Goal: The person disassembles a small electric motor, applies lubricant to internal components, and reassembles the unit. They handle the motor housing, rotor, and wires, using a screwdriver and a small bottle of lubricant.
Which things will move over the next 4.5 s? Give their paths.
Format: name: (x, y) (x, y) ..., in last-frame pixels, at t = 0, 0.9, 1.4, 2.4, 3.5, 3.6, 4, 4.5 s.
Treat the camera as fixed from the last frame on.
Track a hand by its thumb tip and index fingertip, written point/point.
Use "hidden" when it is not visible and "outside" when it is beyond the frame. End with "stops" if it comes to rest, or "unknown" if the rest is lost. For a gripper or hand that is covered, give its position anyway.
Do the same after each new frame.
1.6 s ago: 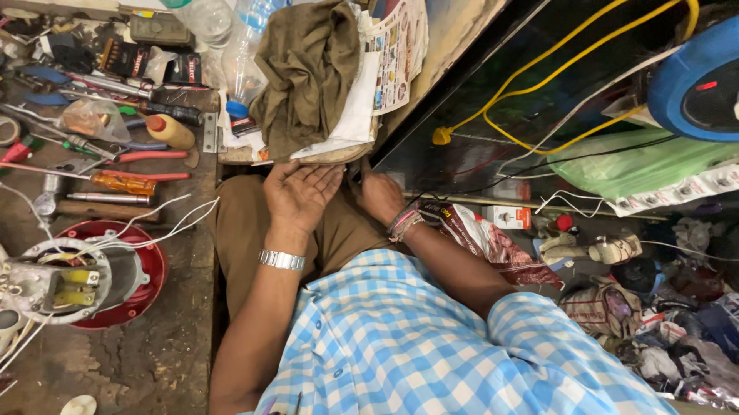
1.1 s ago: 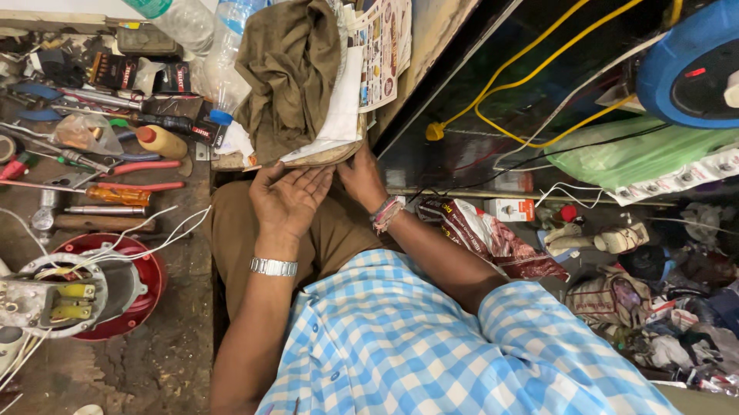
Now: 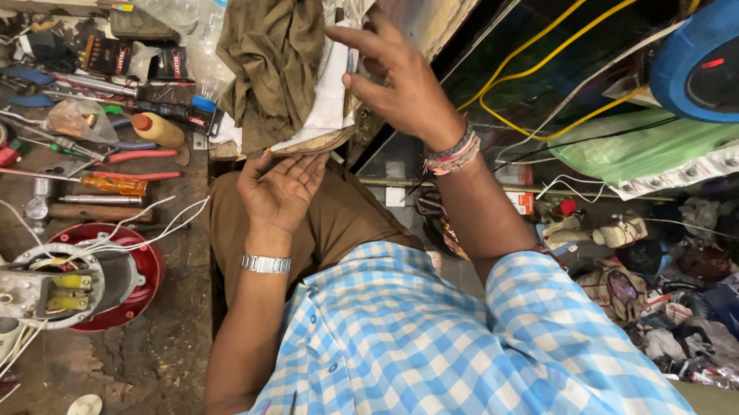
electric motor with red base and white wires: (76, 285) (76, 285) (76, 285) (136, 233) (119, 303) (117, 304) (117, 299) (118, 286)
stack of papers with olive cloth: (281, 71) (308, 95) (290, 111) stops
left hand: (264, 153)/(303, 147) (299, 165)/(318, 163) (256, 273)/(205, 265) (160, 271)/(128, 278) (125, 334)/(115, 334) (119, 335)/(103, 331) (119, 330)/(105, 329) (120, 326)/(98, 317)
right hand: (350, 84)/(336, 31) (352, 126)/(346, 95) (239, 243)/(223, 239) (205, 199)/(194, 173) (174, 256)/(149, 249) (174, 257)/(147, 246) (167, 258)/(151, 251) (167, 242)/(158, 235)

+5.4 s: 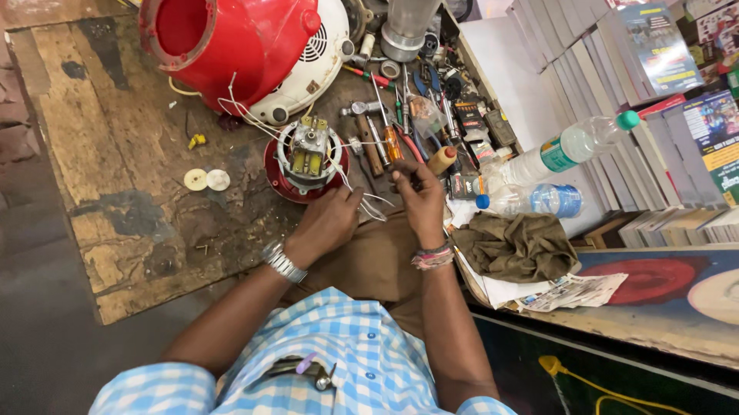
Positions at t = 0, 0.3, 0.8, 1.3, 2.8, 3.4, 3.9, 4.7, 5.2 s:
electric motor with red base and white wires: (307, 157) (307, 157) (307, 150) (320, 138) stops
small green-handled blade: hidden hidden hidden hidden hidden (341, 240) (328, 246) (403, 250) (397, 222)
left hand: (359, 213)/(361, 191) (308, 211)/(303, 199) (251, 143)/(262, 143) (273, 208)/(249, 186) (297, 231)/(283, 211) (323, 253)/(315, 265) (337, 226)/(339, 231) (373, 201)/(385, 179) (357, 180)/(356, 174)
right hand: (396, 176)/(396, 165) (381, 172)/(381, 162) (316, 202)/(336, 178) (443, 116)/(449, 114) (450, 118)/(464, 120) (350, 246)/(339, 233) (349, 229)/(352, 206) (405, 212)/(399, 201) (395, 191)/(390, 173)

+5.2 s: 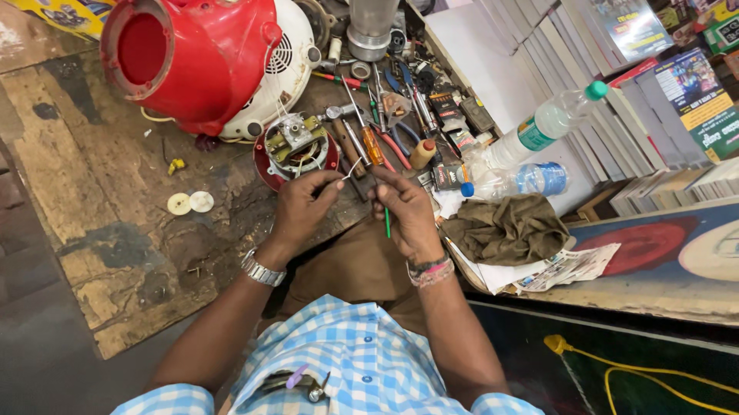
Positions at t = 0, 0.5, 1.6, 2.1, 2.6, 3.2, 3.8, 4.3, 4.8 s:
small green-handled blade: (387, 220) (376, 216) (360, 205) (386, 178) hidden hidden hidden hidden (393, 199)
left hand: (341, 184)/(340, 178) (341, 196)/(337, 181) (322, 178)/(326, 178) (310, 178)/(315, 174) (317, 174)/(325, 170) (320, 175)/(328, 168) (321, 178)/(330, 176) (335, 171)/(334, 159) (321, 166)/(322, 157)
right hand: (381, 190)/(375, 173) (364, 188)/(358, 177) (345, 176)/(337, 167) (388, 147)/(378, 144) (325, 195)/(348, 159) (338, 202)/(366, 189) (324, 192)/(346, 177) (341, 173)/(351, 170) (403, 140)/(395, 166)

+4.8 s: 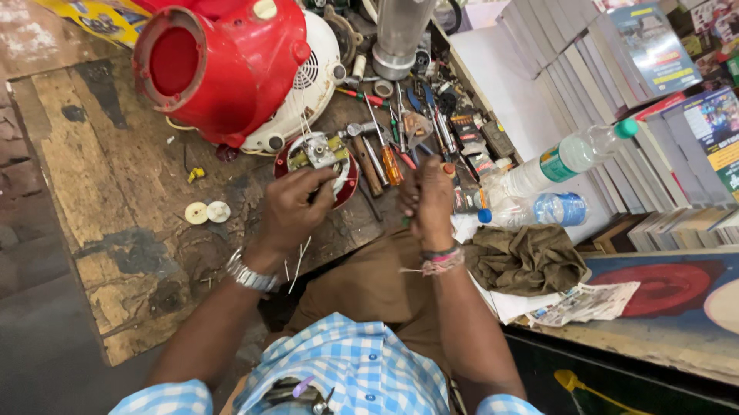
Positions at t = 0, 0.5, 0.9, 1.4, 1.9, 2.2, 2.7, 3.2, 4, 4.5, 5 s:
small green-handled blade: (408, 219) hidden hidden hidden (380, 212) (387, 206) (380, 228) hidden hidden hidden hidden
left hand: (339, 183)/(340, 174) (350, 211)/(354, 199) (358, 210)/(361, 203) (323, 179)/(327, 182) (337, 181)/(343, 184) (342, 183)/(345, 183) (348, 187)/(351, 184) (355, 192)/(359, 189) (335, 198)/(342, 204) (332, 199)/(342, 203) (334, 233)/(335, 222)
right hand: (422, 161)/(412, 185) (359, 206)/(366, 207) (372, 204)/(370, 212) (375, 182)/(364, 169) (362, 185)/(352, 171) (380, 169)/(370, 162) (371, 175)/(368, 188) (377, 176)/(375, 198) (344, 219)/(358, 198) (363, 213)/(385, 209) (387, 174)/(396, 153)

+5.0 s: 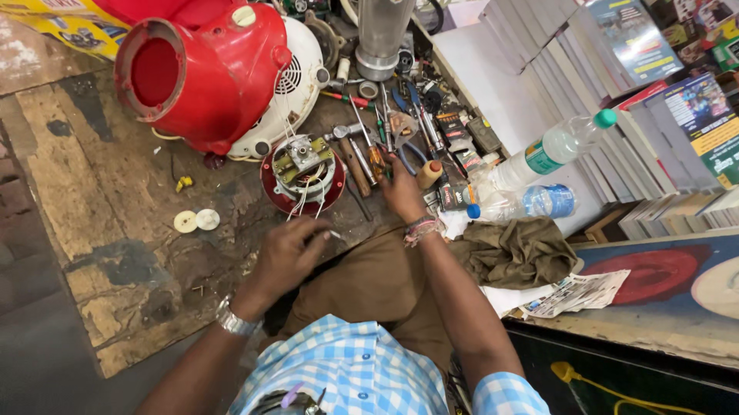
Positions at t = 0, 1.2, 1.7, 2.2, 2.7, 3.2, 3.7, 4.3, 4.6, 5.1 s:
left hand: (325, 235)/(326, 225) (266, 197)/(264, 188) (266, 124)/(282, 127) (233, 250)/(238, 242) (331, 253)/(328, 245) (263, 180)/(247, 144) (340, 241)/(337, 219) (319, 210)/(317, 206) (302, 194)/(293, 180) (339, 166)/(333, 160)
right hand: (378, 175)/(386, 153) (352, 172)/(347, 165) (307, 227)/(322, 197) (346, 179)/(349, 168) (338, 165)/(339, 174) (340, 167)/(340, 168) (379, 169)/(383, 167) (405, 157)/(408, 154) (383, 193)/(391, 185) (385, 190)/(390, 180)

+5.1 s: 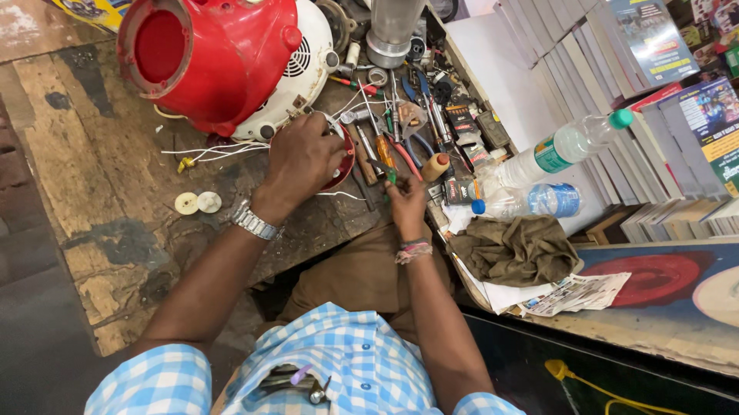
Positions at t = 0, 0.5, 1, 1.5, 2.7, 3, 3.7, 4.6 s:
small green-handled blade: (389, 174) (402, 166) hidden hidden hidden hidden hidden hidden
left hand: (344, 154)/(338, 148) (320, 174)/(318, 166) (320, 185)/(319, 179) (320, 186)/(317, 180) (321, 189)/(316, 187) (321, 192)/(315, 186) (312, 180)/(311, 180) (334, 192)/(335, 183)
right hand: (388, 180)/(393, 171) (389, 157)/(392, 152) (345, 167)/(346, 158) (341, 170)/(343, 163) (342, 169)/(339, 158) (345, 169)/(340, 157) (335, 173)/(338, 169) (347, 150)/(342, 145)

